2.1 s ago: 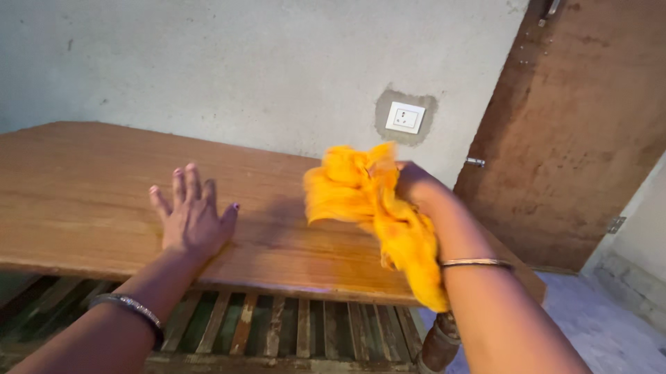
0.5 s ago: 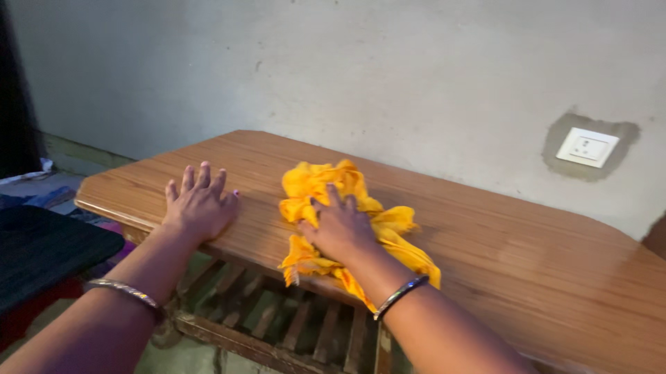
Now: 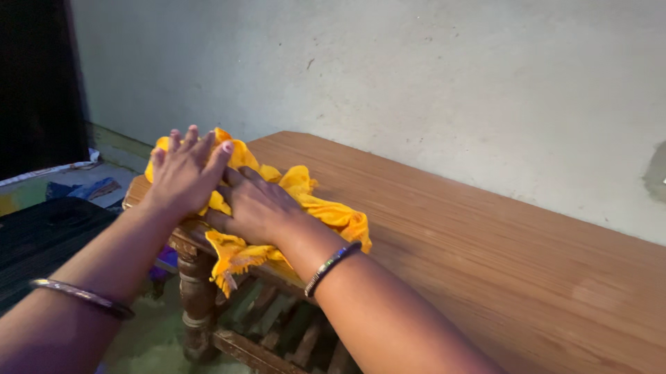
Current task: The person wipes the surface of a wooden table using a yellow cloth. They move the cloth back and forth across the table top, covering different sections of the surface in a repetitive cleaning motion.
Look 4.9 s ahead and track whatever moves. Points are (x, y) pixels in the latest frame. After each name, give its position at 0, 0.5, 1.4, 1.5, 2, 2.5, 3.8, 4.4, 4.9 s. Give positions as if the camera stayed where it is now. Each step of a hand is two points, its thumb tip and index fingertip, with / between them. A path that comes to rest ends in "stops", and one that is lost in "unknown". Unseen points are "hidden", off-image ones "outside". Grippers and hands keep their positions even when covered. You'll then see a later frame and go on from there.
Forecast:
yellow cloth: (260, 203) (290, 177) (509, 229) (533, 239) outside outside outside (441, 221) (351, 196)
left hand: (227, 150)/(209, 131) (230, 187)/(215, 184) (413, 229)/(385, 216) (442, 236)/(424, 205) (467, 247)/(435, 232) (456, 227)/(432, 208) (487, 260)/(471, 248) (391, 245)/(366, 174) (333, 218)/(335, 154)
right hand: (204, 220)/(206, 177) (252, 183)/(264, 166) (469, 222)/(493, 213) (491, 230)/(514, 224) (605, 274)/(631, 268) outside outside (410, 224)/(415, 193) (334, 185)/(342, 165)

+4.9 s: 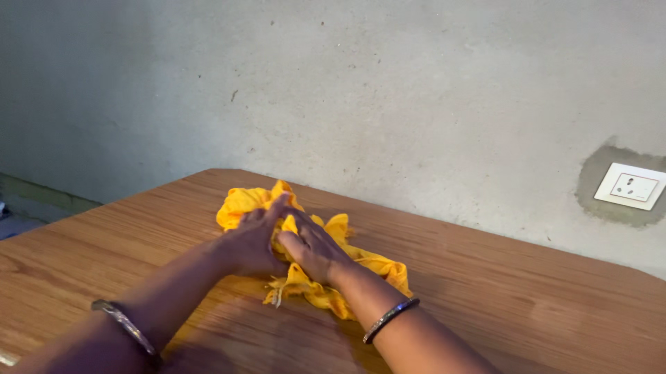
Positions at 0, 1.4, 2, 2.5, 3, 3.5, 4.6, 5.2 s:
yellow cloth: (304, 244) (323, 199) (422, 222) (551, 253) outside outside outside outside
left hand: (283, 274)/(282, 196) (268, 233)/(267, 217) (424, 275)/(398, 238) (483, 281)/(444, 237) (510, 283)/(470, 251) (506, 288)/(480, 287) (563, 361)/(512, 323) (563, 364)/(517, 336)
right hand: (280, 236)/(291, 208) (301, 208)/(320, 200) (404, 231)/(420, 229) (521, 258)/(539, 251) (644, 286)/outside outside outside outside

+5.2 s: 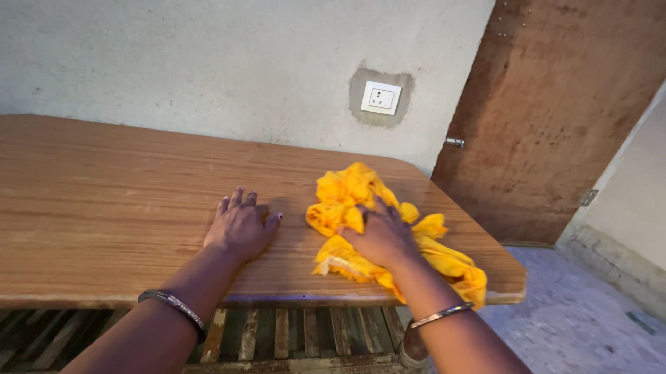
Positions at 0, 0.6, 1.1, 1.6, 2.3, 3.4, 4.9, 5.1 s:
yellow cloth: (380, 229) (478, 239) (374, 202) (261, 226) (84, 228) outside (48, 177) (143, 179)
left hand: (279, 216)/(266, 212) (276, 214)/(259, 216) (295, 192)/(250, 161) (278, 218)/(269, 175) (107, 237)/(103, 206) outside outside outside
right hand: (341, 232)/(357, 205) (444, 234)/(468, 218) (369, 157)/(369, 143) (318, 172)/(309, 157) (176, 168)/(183, 143) outside outside/(30, 158) (99, 193)/(128, 164)

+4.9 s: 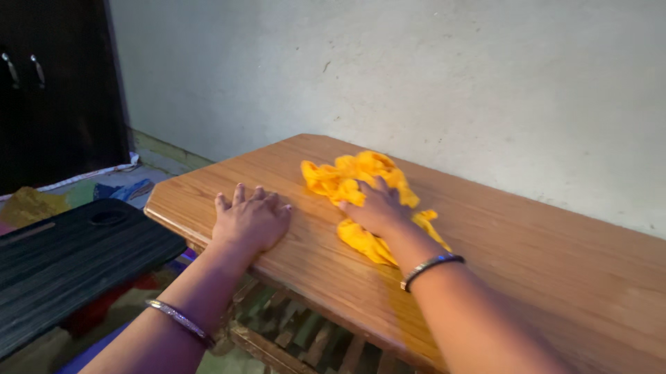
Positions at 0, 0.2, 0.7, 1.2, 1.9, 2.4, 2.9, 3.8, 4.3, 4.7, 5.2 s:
yellow cloth: (369, 199) (439, 217) (581, 269) outside outside outside (301, 301) (295, 323) outside outside hidden
left hand: (287, 208)/(272, 193) (287, 207)/(274, 204) (391, 226)/(374, 212) (558, 301)/(513, 277) outside outside/(413, 325) (203, 334)/(196, 290) outside/(218, 328) outside outside outside
right hand: (341, 206)/(359, 181) (405, 223)/(425, 198) (529, 273)/(553, 245) outside outside outside/(533, 338) (306, 373)/(254, 348) (314, 346)/(282, 327) outside outside unknown

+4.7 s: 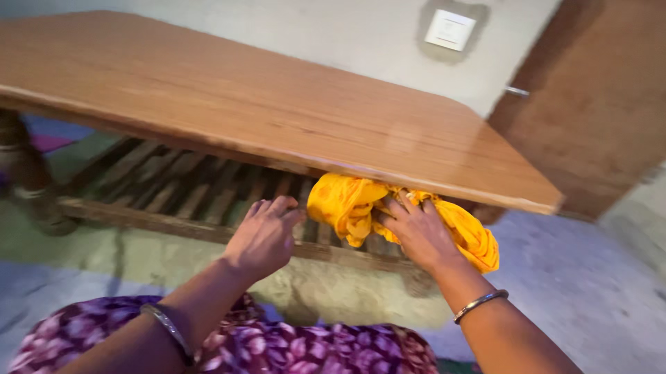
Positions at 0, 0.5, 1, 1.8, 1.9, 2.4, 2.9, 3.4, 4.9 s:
yellow cloth: (393, 215) (532, 262) (443, 136) (384, 118) (403, 123) (420, 128) (450, 130) (457, 140) (409, 116)
left hand: (287, 234)/(301, 216) (342, 219)/(360, 208) (315, 125)/(316, 103) (255, 108)/(244, 92) (254, 109)/(244, 92) (254, 109)/(246, 93) (249, 107)/(239, 99) (261, 100)/(243, 82) (308, 110)/(286, 96)
right hand: (401, 235)/(385, 219) (532, 244)/(539, 220) (430, 115)/(457, 89) (357, 125)/(375, 106) (373, 126)/(396, 109) (370, 132)/(399, 114) (408, 130)/(436, 114) (417, 137)/(447, 122) (382, 123)/(402, 108)

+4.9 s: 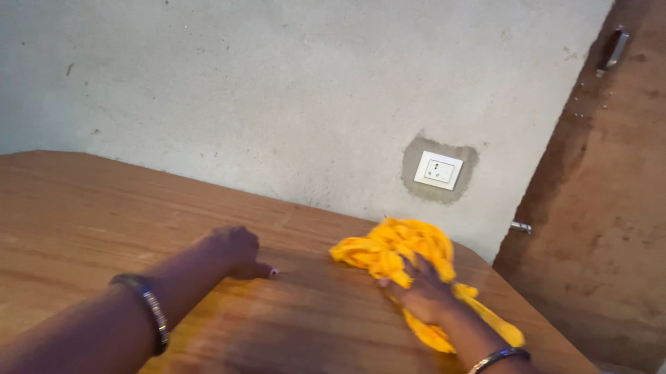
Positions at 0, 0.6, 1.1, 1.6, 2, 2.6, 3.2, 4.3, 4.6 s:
yellow cloth: (414, 268) (474, 265) (361, 233) (340, 248) (437, 290) (261, 335) (126, 243) outside (1, 249)
left hand: (277, 278)/(247, 253) (266, 287)/(235, 258) (257, 278)/(236, 240) (239, 263)/(230, 253) (231, 301)/(199, 289) outside/(289, 266) (171, 274)/(157, 230) outside (54, 290)/(35, 245)
right hand: (380, 281)/(402, 255) (436, 269)/(452, 253) (326, 247)/(345, 219) (300, 271)/(319, 236) (368, 291)/(400, 263) (329, 224)/(321, 229) (314, 292)/(327, 270) (311, 284)/(333, 288) (271, 261)/(294, 256)

